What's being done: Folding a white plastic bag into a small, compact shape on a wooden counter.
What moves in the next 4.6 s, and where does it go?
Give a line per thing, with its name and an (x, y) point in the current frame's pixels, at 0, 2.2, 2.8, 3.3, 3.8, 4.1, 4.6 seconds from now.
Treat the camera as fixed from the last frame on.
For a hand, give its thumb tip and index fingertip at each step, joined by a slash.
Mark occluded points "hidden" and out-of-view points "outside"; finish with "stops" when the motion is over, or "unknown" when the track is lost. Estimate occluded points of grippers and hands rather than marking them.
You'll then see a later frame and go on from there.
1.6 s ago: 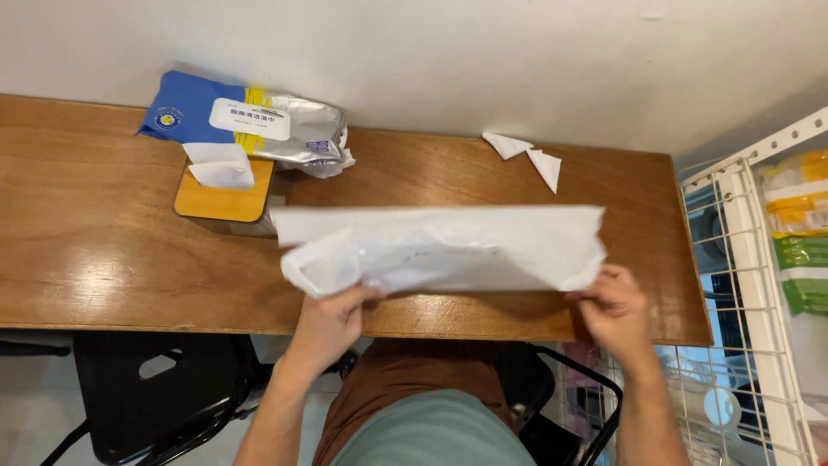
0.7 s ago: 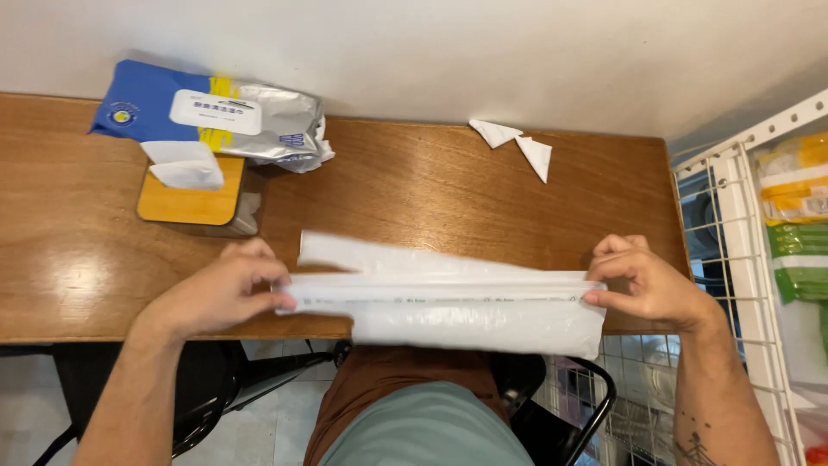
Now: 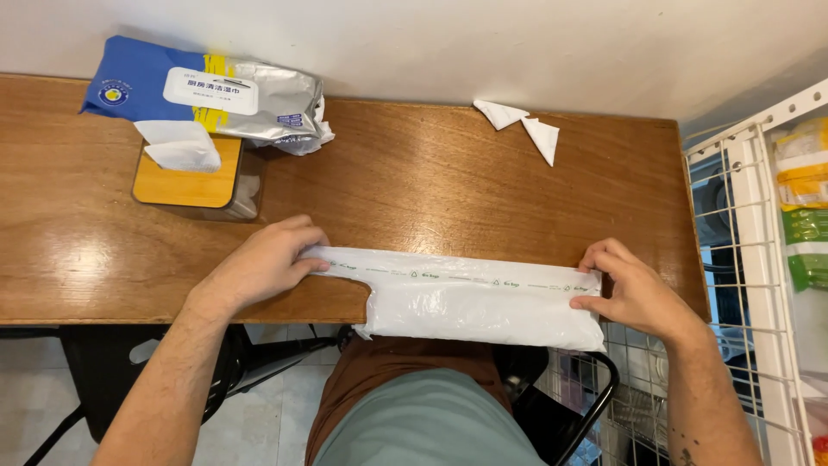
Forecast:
white plastic bag with green print: (466, 296) (393, 282) (403, 331) (331, 360) (352, 350) (393, 344) (414, 330)
left hand: (327, 264)/(313, 264) (297, 277)/(292, 270) (242, 312)/(222, 307) (238, 331)/(238, 326) (226, 328)/(213, 285) (266, 289)/(258, 279) (266, 254)/(245, 240)
right hand: (573, 305)/(581, 281) (402, 240)/(385, 218) (252, 280)/(271, 280) (271, 286)/(284, 283) (285, 282)/(292, 283) (328, 271)/(314, 241) (524, 334)/(525, 286)

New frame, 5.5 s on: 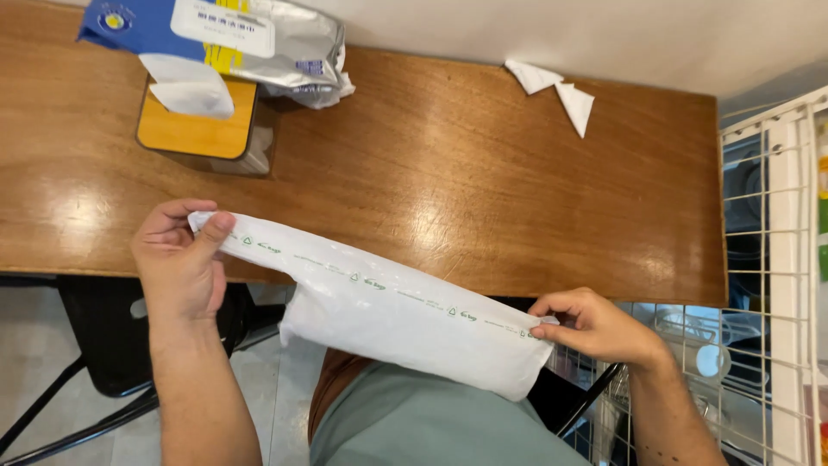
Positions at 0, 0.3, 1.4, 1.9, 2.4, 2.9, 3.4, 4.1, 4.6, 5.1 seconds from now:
white plastic bag with green print: (395, 315) (386, 314) (380, 294) (325, 312) (314, 328) (374, 290) (466, 206) (461, 196) (454, 192) (454, 195)
left hand: (231, 216)/(209, 209) (228, 234)/(207, 225) (212, 277)/(187, 261) (106, 320)/(88, 319) (50, 298)/(13, 305) (128, 230)/(86, 225) (286, 204)/(295, 218) (289, 229)/(310, 224) (429, 220)/(451, 199) (343, 206)/(364, 188)
right hand: (532, 333)/(523, 329) (515, 343)/(506, 318) (505, 364)/(531, 357) (483, 363)/(492, 362) (508, 376)/(510, 375) (572, 333)/(580, 326) (634, 242)/(624, 231) (615, 244)/(613, 233) (577, 225)/(576, 219) (583, 235)/(580, 226)

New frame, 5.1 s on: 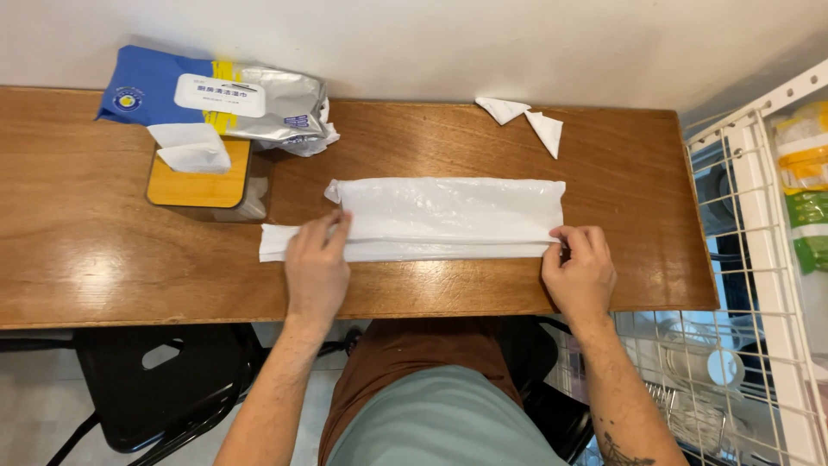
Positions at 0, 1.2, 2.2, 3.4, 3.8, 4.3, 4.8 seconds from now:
white plastic bag with green print: (433, 220) (424, 221) (431, 216) (447, 248) (439, 249) (439, 251) (413, 243)
tissue box with wooden lid: (206, 177) (206, 177) (206, 177) (206, 177) (206, 177) (206, 177) (193, 155)
left hand: (332, 239)/(351, 221) (285, 260)/(287, 212) (412, 235)/(365, 185) (269, 225)/(278, 237) (326, 238)/(332, 215) (247, 210)/(113, 186) (219, 180)/(123, 151)
right hand: (559, 247)/(554, 239) (569, 235)/(560, 203) (510, 199)/(536, 172) (609, 250)/(571, 253) (423, 247)/(387, 237) (348, 281)/(322, 248) (295, 262)/(279, 232)

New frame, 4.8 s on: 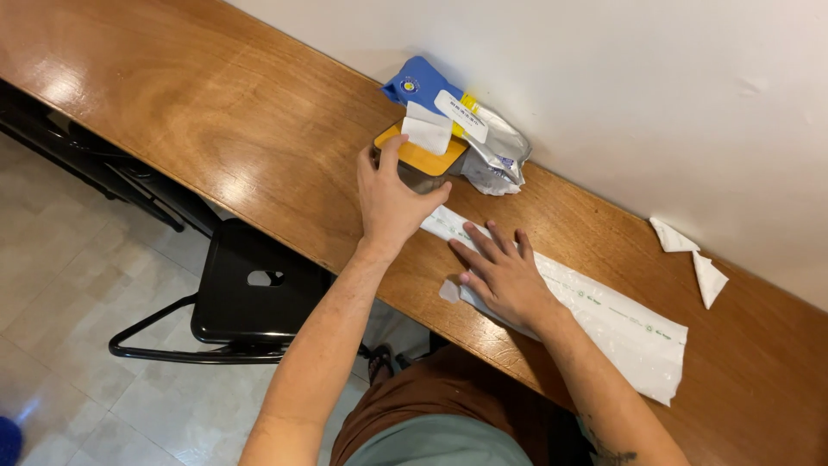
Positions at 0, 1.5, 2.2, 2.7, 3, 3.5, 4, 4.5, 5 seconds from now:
white plastic bag with green print: (569, 315) (553, 295) (557, 301) (559, 303) (555, 305) (572, 308) (562, 307) (568, 308) (560, 308)
tissue box with wooden lid: (419, 154) (418, 177) stops
left hand: (449, 186)/(404, 136) (632, 372)/(654, 327) (648, 415)/(665, 410) (660, 404)/(669, 405) (669, 410)/(685, 408) (649, 381)/(659, 336) (646, 388)/(657, 336) (647, 391)/(657, 337) (637, 401)/(660, 355)
right hand: (458, 275)/(451, 244) (671, 330)/(678, 333) (671, 340)/(673, 344) (674, 345)/(675, 347) (678, 343)/(680, 345) (653, 405)/(689, 367) (660, 428)/(664, 412) (678, 421)/(676, 420) (684, 364)/(691, 357)

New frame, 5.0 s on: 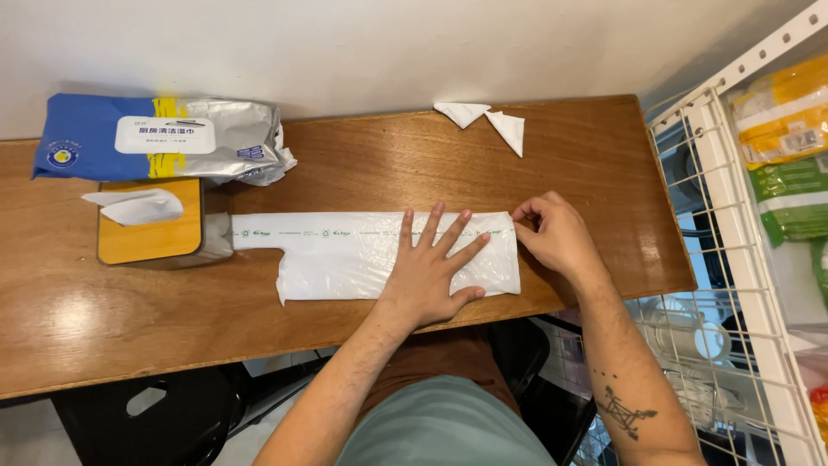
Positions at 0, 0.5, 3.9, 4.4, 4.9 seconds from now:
white plastic bag with green print: (386, 255) (383, 252) (356, 282) (369, 281) (395, 257)
left hand: (487, 292)/(488, 237) (486, 297)/(486, 231) (322, 283)/(278, 230) (326, 282)/(279, 233) (204, 264)/(96, 276)
right hand: (513, 227)/(517, 217) (497, 206)/(506, 186) unknown

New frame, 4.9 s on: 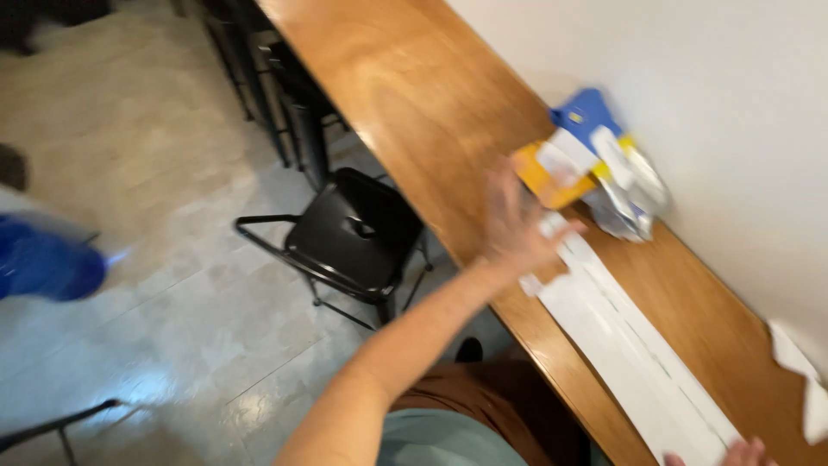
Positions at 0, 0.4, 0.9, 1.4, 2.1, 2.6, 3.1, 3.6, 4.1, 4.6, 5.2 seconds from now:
white plastic bag with green print: (633, 360) (639, 366) (644, 366) (662, 370) (671, 373) (670, 359) (670, 374) (665, 383) (665, 386) (669, 383) (662, 373)
tissue box with wooden lid: (552, 176) (557, 170) (562, 199) stops
left hand: (585, 230)/(571, 182) (574, 209)/(553, 159) (601, 263)/(584, 199) (589, 353)/(633, 330) (591, 308)/(624, 326) (610, 284)/(588, 286) (593, 307)/(601, 308) (593, 309)/(615, 314) (587, 303)/(611, 315) (595, 305)/(607, 311) (607, 289)/(591, 291)

